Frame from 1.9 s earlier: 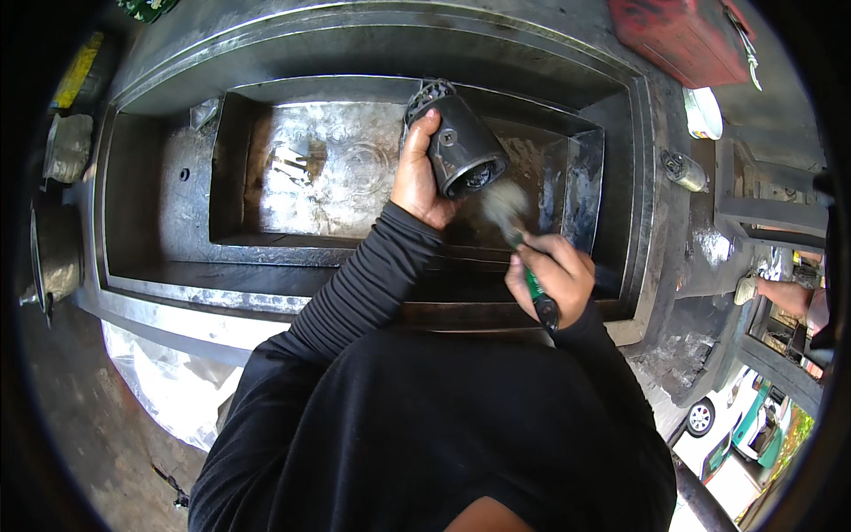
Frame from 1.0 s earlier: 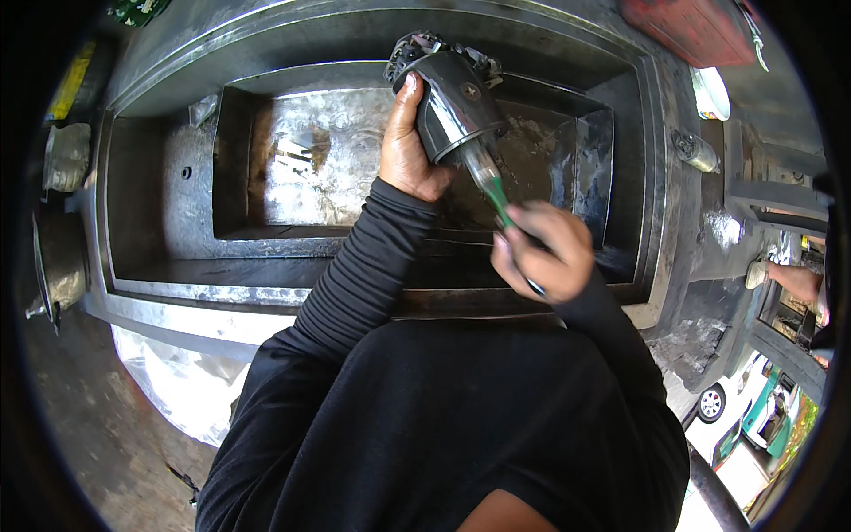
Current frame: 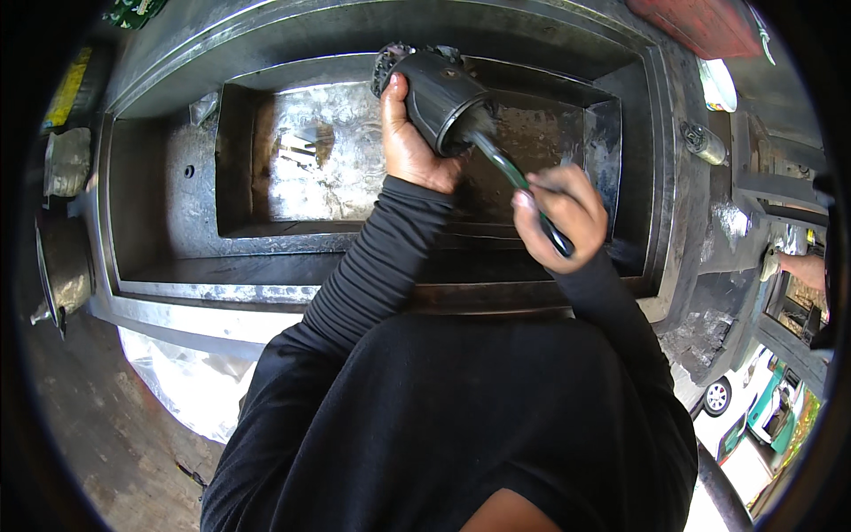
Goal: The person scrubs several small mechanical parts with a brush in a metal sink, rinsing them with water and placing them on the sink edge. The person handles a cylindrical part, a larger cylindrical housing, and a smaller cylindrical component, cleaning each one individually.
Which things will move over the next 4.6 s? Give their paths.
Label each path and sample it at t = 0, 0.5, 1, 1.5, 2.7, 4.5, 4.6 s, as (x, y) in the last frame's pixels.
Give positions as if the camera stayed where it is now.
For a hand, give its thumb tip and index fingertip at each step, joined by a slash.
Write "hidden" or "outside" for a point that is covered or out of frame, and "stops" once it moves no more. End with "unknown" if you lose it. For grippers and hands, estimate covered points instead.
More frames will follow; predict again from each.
black cylindrical motor housing: (439, 98) (440, 102) (452, 98) (463, 107) (484, 120) (478, 121) (489, 118)
green-handled brush: (512, 174) (555, 185) (561, 190) (524, 190) (528, 199) (522, 213) (514, 196)
left hand: (388, 73)/(433, 66) (389, 76)/(429, 68) (399, 71)/(445, 67) (416, 75)/(465, 76) (438, 85)/(485, 85) (449, 85)/(483, 90) (457, 81)/(490, 87)
right hand: (516, 194)/(534, 199) (557, 191)/(573, 208) (570, 212)/(590, 225) (523, 206)/(542, 212) (531, 218)/(548, 230) (515, 232)/(524, 223) (509, 202)/(516, 191)

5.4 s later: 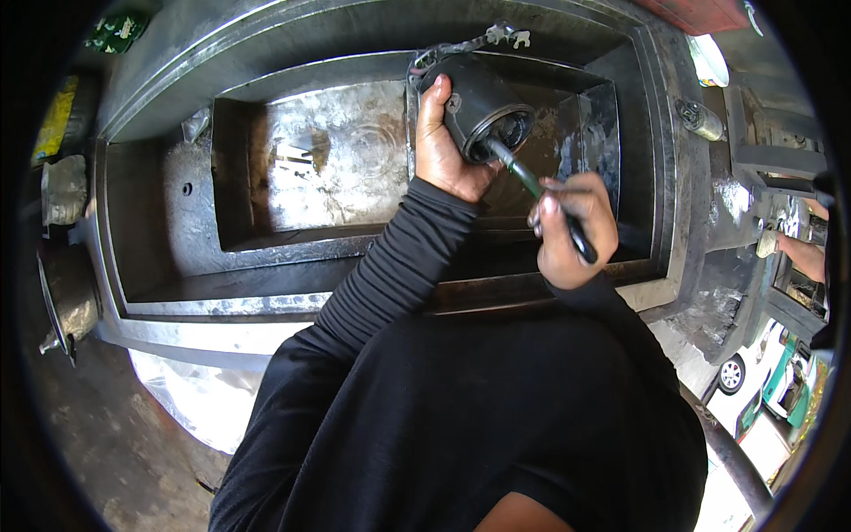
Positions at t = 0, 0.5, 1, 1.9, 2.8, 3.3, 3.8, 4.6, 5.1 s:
black cylindrical motor housing: (479, 105) (475, 103) (454, 83) (475, 93) (458, 96) (454, 96) (480, 106) (476, 96) (469, 93)
green-handled brush: (529, 184) (532, 171) (570, 180) (542, 214) (546, 168) (529, 175) (531, 178) (533, 169) (575, 212)
left hand: (432, 74)/(478, 76) (434, 74)/(468, 72) (402, 62)/(444, 54) (427, 62)/(464, 62) (401, 77)/(452, 71) (391, 77)/(444, 66) (425, 84)/(472, 77) (434, 67)/(468, 69) (422, 63)/(462, 64)
right hand: (535, 185)/(542, 190) (550, 173)/(552, 180) (570, 186)/(577, 190) (543, 228)/(560, 226) (569, 161)/(572, 172) (526, 156)/(537, 176) (522, 167)/(533, 171) (532, 178)/(534, 158) (574, 228)/(586, 222)

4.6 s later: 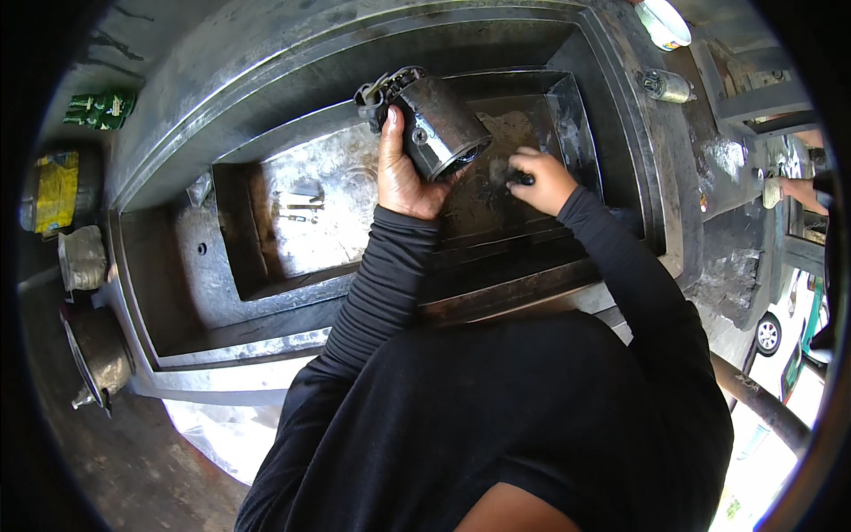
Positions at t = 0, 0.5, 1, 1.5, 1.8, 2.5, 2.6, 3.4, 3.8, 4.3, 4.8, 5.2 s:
black cylindrical motor housing: (435, 124) (431, 123) (420, 123) (425, 123) (436, 121) (470, 135) (482, 146) (522, 167) (532, 172) (676, 200) (709, 160) (710, 162)
green-handled brush: (513, 177) (540, 210) (471, 195) (469, 200) (491, 205) (667, 176) (688, 178) (626, 110) (659, 265) (706, 331) (697, 365) (703, 354)
left hand: (389, 107)/(424, 100) (379, 105)/(419, 96) (371, 111)/(412, 98) (373, 112)/(419, 98) (402, 110)/(445, 97) (530, 184)/(448, 91) (531, 185)/(448, 89) (531, 190)/(471, 102) (525, 173)/(463, 101) (627, 177)/(588, 109) (670, 139)/(639, 83) (655, 147)/(635, 85)
right hand: (514, 186)/(512, 167) (542, 226)/(551, 217) (464, 200)/(472, 192) (464, 211)/(468, 198) (478, 204)/(479, 193) (691, 210)/(693, 188) (719, 224)/(716, 187) (623, 130)/(617, 117) (656, 271)/(661, 267) (708, 338)/(709, 333) (702, 372)/(702, 367) (707, 361)/(707, 355)

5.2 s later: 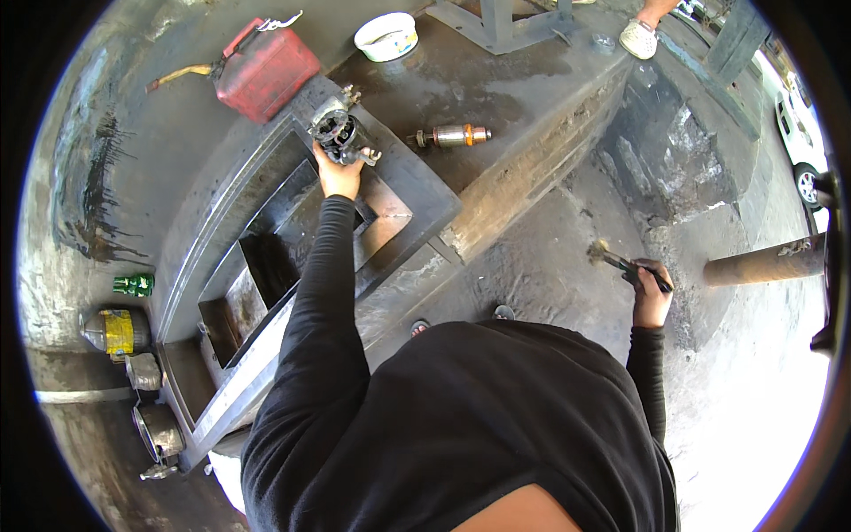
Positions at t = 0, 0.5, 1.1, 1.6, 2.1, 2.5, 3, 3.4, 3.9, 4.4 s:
green-handled brush: (628, 266) (612, 256) (630, 319) (623, 309) (557, 275) (524, 302) (537, 337) (545, 338) (560, 327) (542, 315)
copper and steel armature rotor: (452, 136) (452, 136) (453, 139) (487, 103) (226, 117) (199, 201) (213, 184) (221, 178) (215, 180) (208, 181)
left hand: (364, 151)/(313, 139) (342, 183)/(309, 168) (448, 154)/(453, 132) (469, 114)/(487, 89) (226, 131)/(231, 101) (201, 203)/(203, 192) (217, 189)/(223, 177) (222, 184)/(228, 170) (216, 189)/(218, 169) (329, 168)/(309, 126)
right hand: (641, 269)/(637, 262) (626, 256)/(623, 252) (643, 322)/(641, 320) (634, 310)/(632, 308) (572, 272)/(571, 270) (537, 301)/(537, 299) (554, 338)/(553, 339) (559, 336)/(560, 340) (578, 326)/(577, 328) (552, 318)/(551, 317)

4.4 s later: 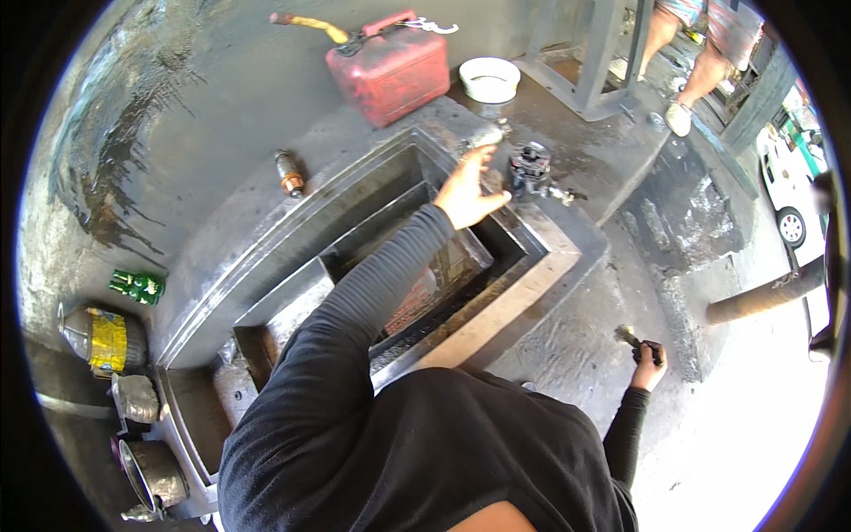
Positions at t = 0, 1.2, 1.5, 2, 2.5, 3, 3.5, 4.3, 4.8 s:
black cylindrical motor housing: (528, 172) (250, 194) (259, 188) stops
green-handled brush: (637, 344) (633, 353) (643, 366) (634, 365) (666, 387) (655, 414) (670, 378) (424, 269) (422, 239)
small silver cylindrical solenoid: (485, 137) (485, 137) (485, 137) (485, 137) (485, 137) (482, 135) (500, 155) (348, 320) (348, 292)
left hand: (499, 195)/(484, 145) (277, 192)/(241, 192) (280, 187)/(246, 190) (306, 209)/(281, 206) (487, 172)/(471, 144) (487, 152)/(465, 126) (501, 179)/(478, 156) (378, 319)/(340, 309) (377, 296)/(343, 295)
right hand: (646, 346)/(645, 346) (645, 350)/(643, 352) (652, 364)/(651, 366) (639, 365)/(639, 364) (671, 387)/(671, 385) (663, 413)/(663, 412) (675, 375)/(675, 375) (412, 265)/(421, 256) (414, 249)/(412, 245)

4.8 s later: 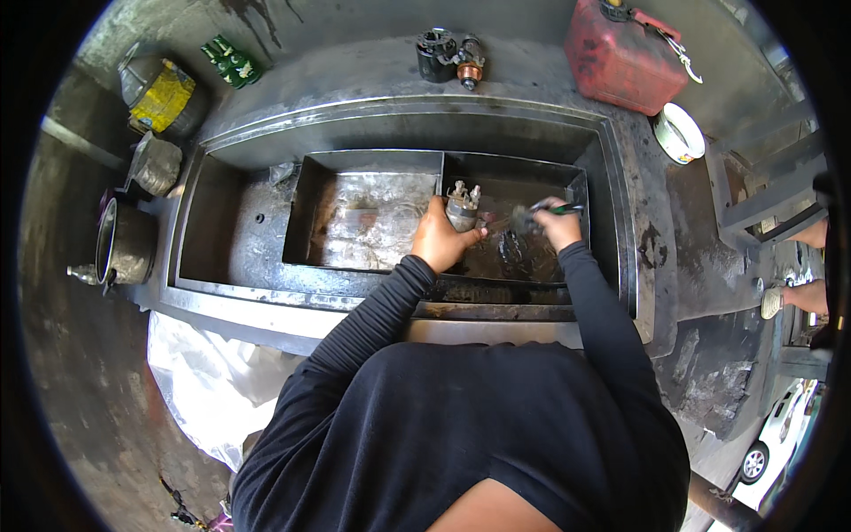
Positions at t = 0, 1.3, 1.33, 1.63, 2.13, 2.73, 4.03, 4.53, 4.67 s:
green-handled brush: (545, 213) (524, 220) (537, 224) (536, 223) (514, 225) (547, 203) (545, 198) (517, 224) (537, 202)
small silver cylindrical solenoid: (461, 209) (481, 215) (482, 217) (478, 217) (473, 223) (483, 240) (478, 230) stops
left hand: (482, 232)/(448, 205) (493, 237)/(474, 200) (490, 238)/(470, 201) (487, 237)/(466, 201) (487, 242)/(467, 204) (490, 259)/(478, 220) (482, 255)/(474, 218) (458, 197)/(479, 207) (461, 205)/(482, 217)
right hand: (533, 215)/(533, 210) (513, 223)/(521, 216) (523, 224)/(531, 217) (527, 224)/(530, 225) (493, 227)/(500, 214) (534, 208)/(536, 206) (520, 201)/(526, 202) (500, 231)/(502, 218) (517, 215)/(520, 206)

